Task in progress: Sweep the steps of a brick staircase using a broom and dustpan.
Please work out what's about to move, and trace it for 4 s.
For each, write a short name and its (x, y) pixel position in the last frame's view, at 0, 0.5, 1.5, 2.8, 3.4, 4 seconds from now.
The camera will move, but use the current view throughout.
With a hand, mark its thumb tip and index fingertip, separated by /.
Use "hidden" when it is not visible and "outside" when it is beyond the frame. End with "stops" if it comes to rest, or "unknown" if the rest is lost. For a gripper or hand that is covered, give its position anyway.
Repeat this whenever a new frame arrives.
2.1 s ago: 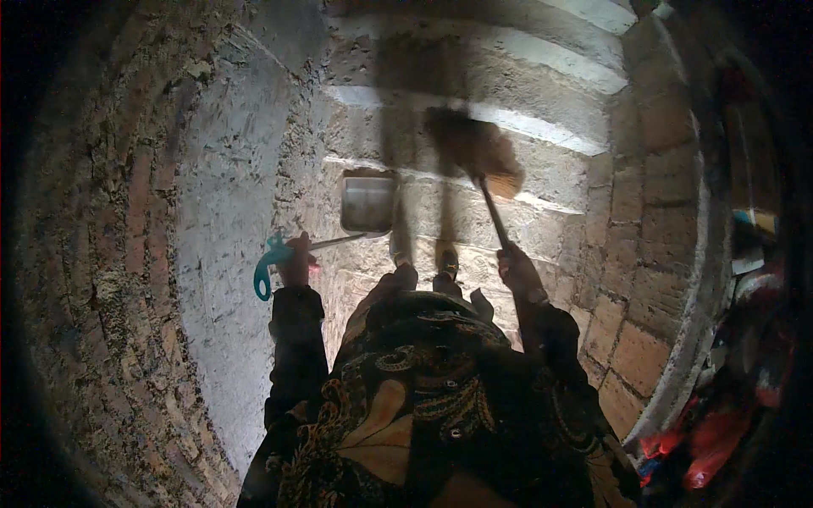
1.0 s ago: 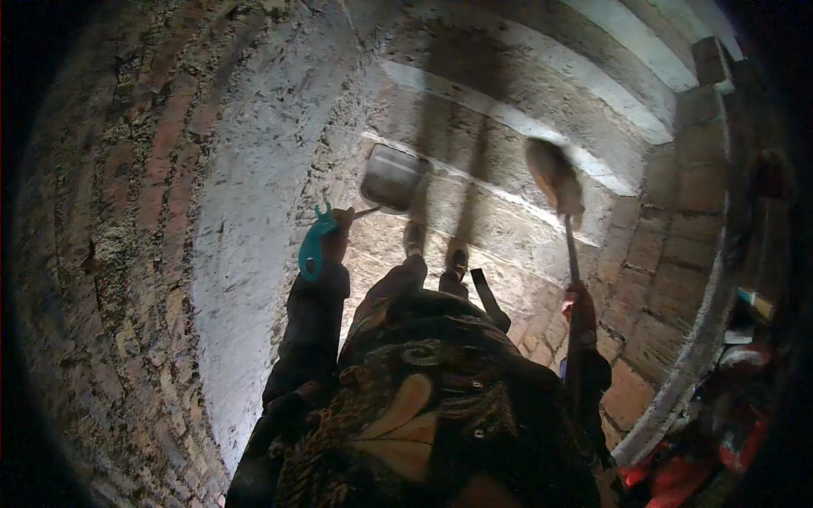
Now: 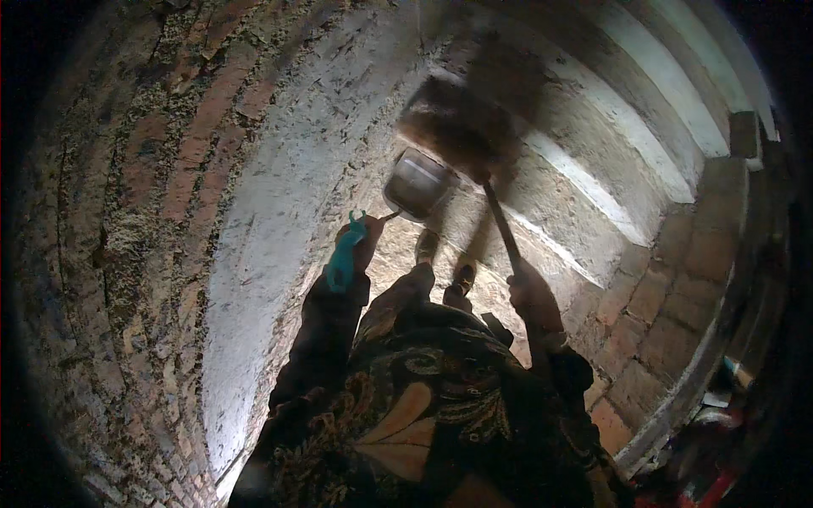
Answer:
straw broom with long handle: (462, 145) (444, 141) (449, 194) (471, 170) (445, 178) (517, 160)
metal dustpan with teal handle: (417, 188) (411, 193) (423, 221) (422, 201) (406, 212) (420, 192)
right hand: (514, 276)/(514, 263) (496, 242)/(489, 250) (493, 293)/(488, 292) (518, 323)/(519, 307) (491, 288)/(484, 286) (531, 291)/(533, 276)

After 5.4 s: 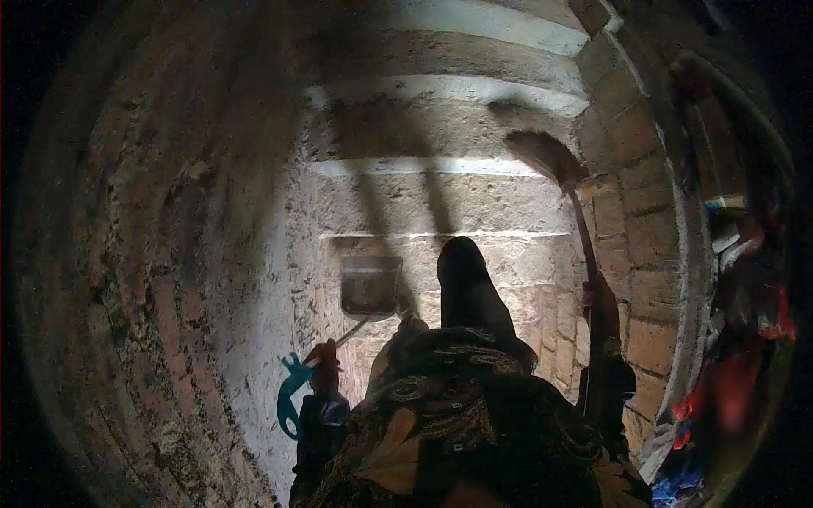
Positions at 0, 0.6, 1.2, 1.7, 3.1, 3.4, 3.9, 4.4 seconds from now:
straw broom with long handle: (554, 161) (558, 121) (584, 118) (482, 87) (413, 98) (387, 102) (368, 104) (341, 78)
metal dustpan with teal handle: (370, 288) (405, 231) (426, 172) (418, 172) (369, 170) (359, 182) (343, 176) (339, 175)
left hand: (331, 343)/(335, 353) (335, 320)/(335, 333) (332, 243)/(340, 249) (350, 219)/(352, 229) (342, 200)/(334, 203) (339, 215)/(333, 220) (329, 213)/(324, 223) (324, 211)/(327, 223)
right hand: (596, 279)/(589, 272) (607, 214)/(592, 220) (611, 202)/(602, 208) (559, 218)/(542, 208) (517, 196)/(502, 192) (542, 205)/(526, 190) (481, 172)/(469, 172) (439, 124)/(435, 139)

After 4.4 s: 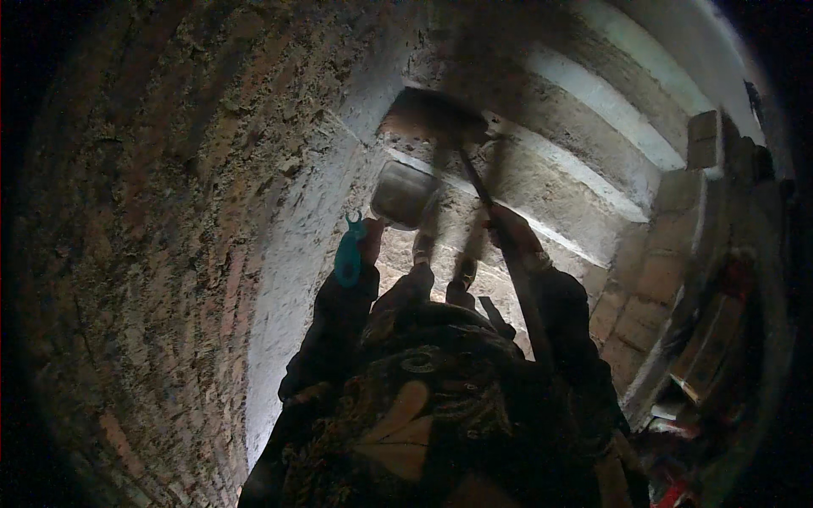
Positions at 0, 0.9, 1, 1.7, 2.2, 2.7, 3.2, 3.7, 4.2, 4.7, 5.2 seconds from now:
straw broom with long handle: (440, 123) (541, 176) (556, 186) (439, 162) (425, 165) (499, 161) (482, 202) (472, 138) (438, 138) (421, 160) (480, 147)
metal dustpan with teal handle: (403, 197) (408, 202) (409, 203) (404, 203) (399, 211) (407, 200) (412, 211) (411, 203) (399, 195) (399, 205) (406, 199)
right hand: (495, 209)/(486, 216) (572, 298)/(563, 302) (579, 288)/(570, 295) (506, 296)/(505, 279) (481, 266)/(476, 272) (541, 297)/(539, 282) (516, 315)/(511, 298) (522, 233)/(510, 234) (499, 262)/(495, 244) (482, 285)/(478, 274) (515, 252)/(508, 245)

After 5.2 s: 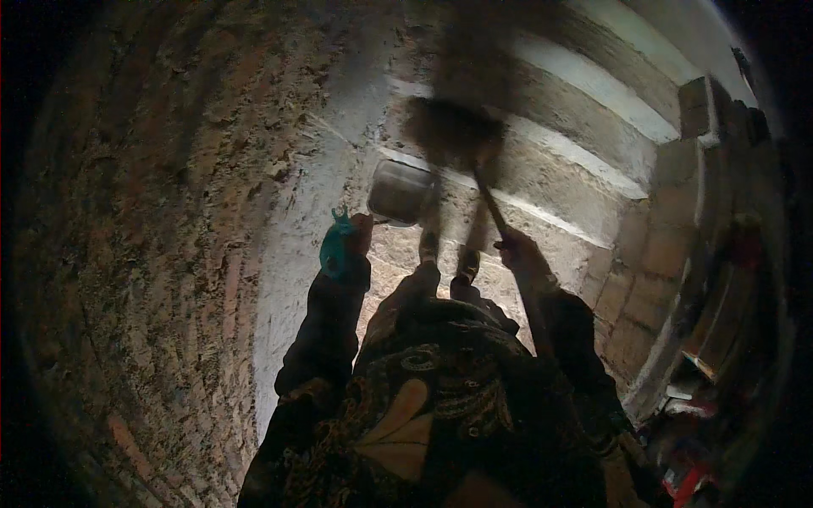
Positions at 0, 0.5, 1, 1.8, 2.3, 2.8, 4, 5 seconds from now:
straw broom with long handle: (462, 135) (449, 199) (593, 195) (574, 147) (643, 152) (635, 110) (583, 75) (542, 36)
metal dustpan with teal handle: (399, 194) (398, 199) (427, 220) (430, 169) (464, 142) (511, 119) (464, 64) (447, 67)
left hand: (364, 223)/(361, 219) (365, 221)/(363, 227) (344, 238)/(346, 247) (337, 199)/(338, 211) (356, 164)/(358, 174) (402, 123)/(396, 140) (413, 73)/(408, 86) (409, 94)/(404, 108)
right hand: (508, 235)/(501, 229) (507, 315)/(504, 304) (595, 337)/(583, 334) (576, 327)/(569, 318) (637, 292)/(625, 295) (648, 222)/(644, 228) (618, 176)/(621, 185) (634, 176)/(629, 183)

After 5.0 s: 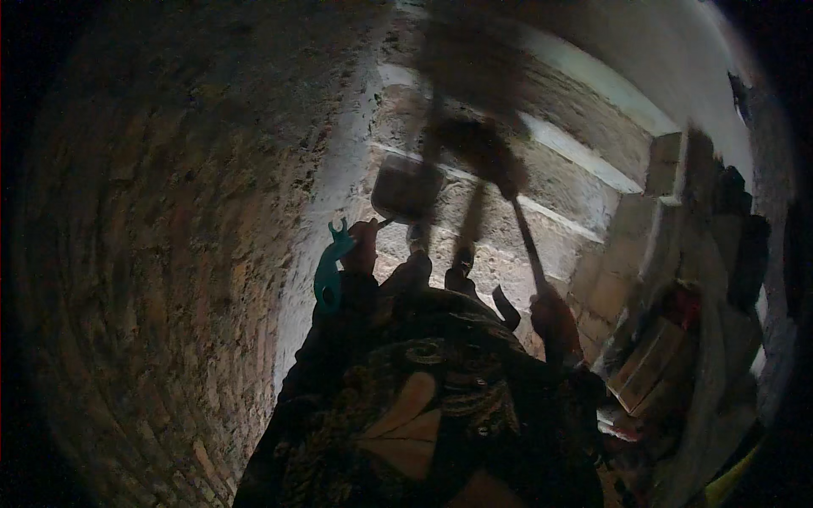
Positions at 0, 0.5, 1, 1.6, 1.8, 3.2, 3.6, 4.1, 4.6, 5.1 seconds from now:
straw broom with long handle: (489, 157) (450, 144) (412, 103) (420, 98) (410, 131) (414, 143) (398, 138) (414, 106) (409, 185) (551, 186)
metal dustpan with teal handle: (405, 192) (395, 188) (384, 186) (382, 182) (382, 187) (385, 188) (381, 194) (382, 185) (384, 196) (400, 191)
left hand: (375, 223)/(372, 231) (358, 220)/(361, 227) (363, 226)/(362, 232) (356, 221)/(355, 225) (355, 225)/(353, 228) (349, 239)/(348, 238) (350, 236)/(350, 233) (350, 237)/(350, 233) (350, 236)/(351, 235) (345, 233)/(344, 238)
right hand: (536, 295)/(535, 294) (499, 245)/(490, 250) (476, 192)/(470, 187) (483, 204)/(480, 201) (456, 224)/(459, 216) (490, 266)/(493, 254) (456, 229)/(453, 230) (483, 219)/(477, 209) (466, 285)/(463, 276) (567, 336)/(564, 325)

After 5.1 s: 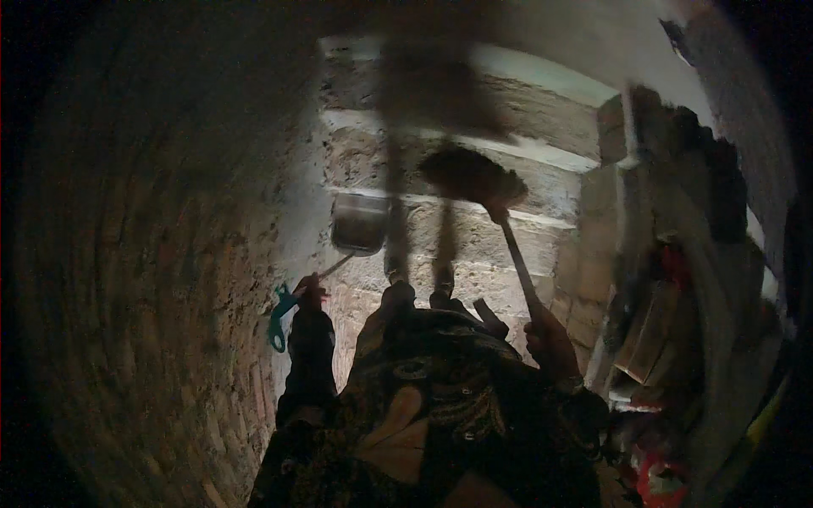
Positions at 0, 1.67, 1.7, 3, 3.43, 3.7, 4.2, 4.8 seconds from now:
straw broom with long handle: (480, 180) (516, 134) (516, 133) (589, 96) (571, 100) (522, 74) (495, 56) (567, 107)
metal dustpan with teal handle: (360, 226) (344, 175) (344, 174) (401, 137) (411, 118) (418, 108) (423, 97) (427, 103)
left hand: (317, 274)/(318, 280) (287, 210)/(290, 219) (287, 208)/(291, 217) (311, 162)/(313, 178) (328, 144)/(330, 160) (340, 132)/(340, 147) (369, 117)/(368, 129) (387, 122)/(385, 140)
right hand: (536, 320)/(532, 311) (544, 250)/(530, 258) (543, 250)/(530, 259) (634, 212)/(622, 220) (593, 179)/(583, 181) (559, 162)/(546, 165) (570, 177)/(560, 181) (596, 193)/(585, 202)

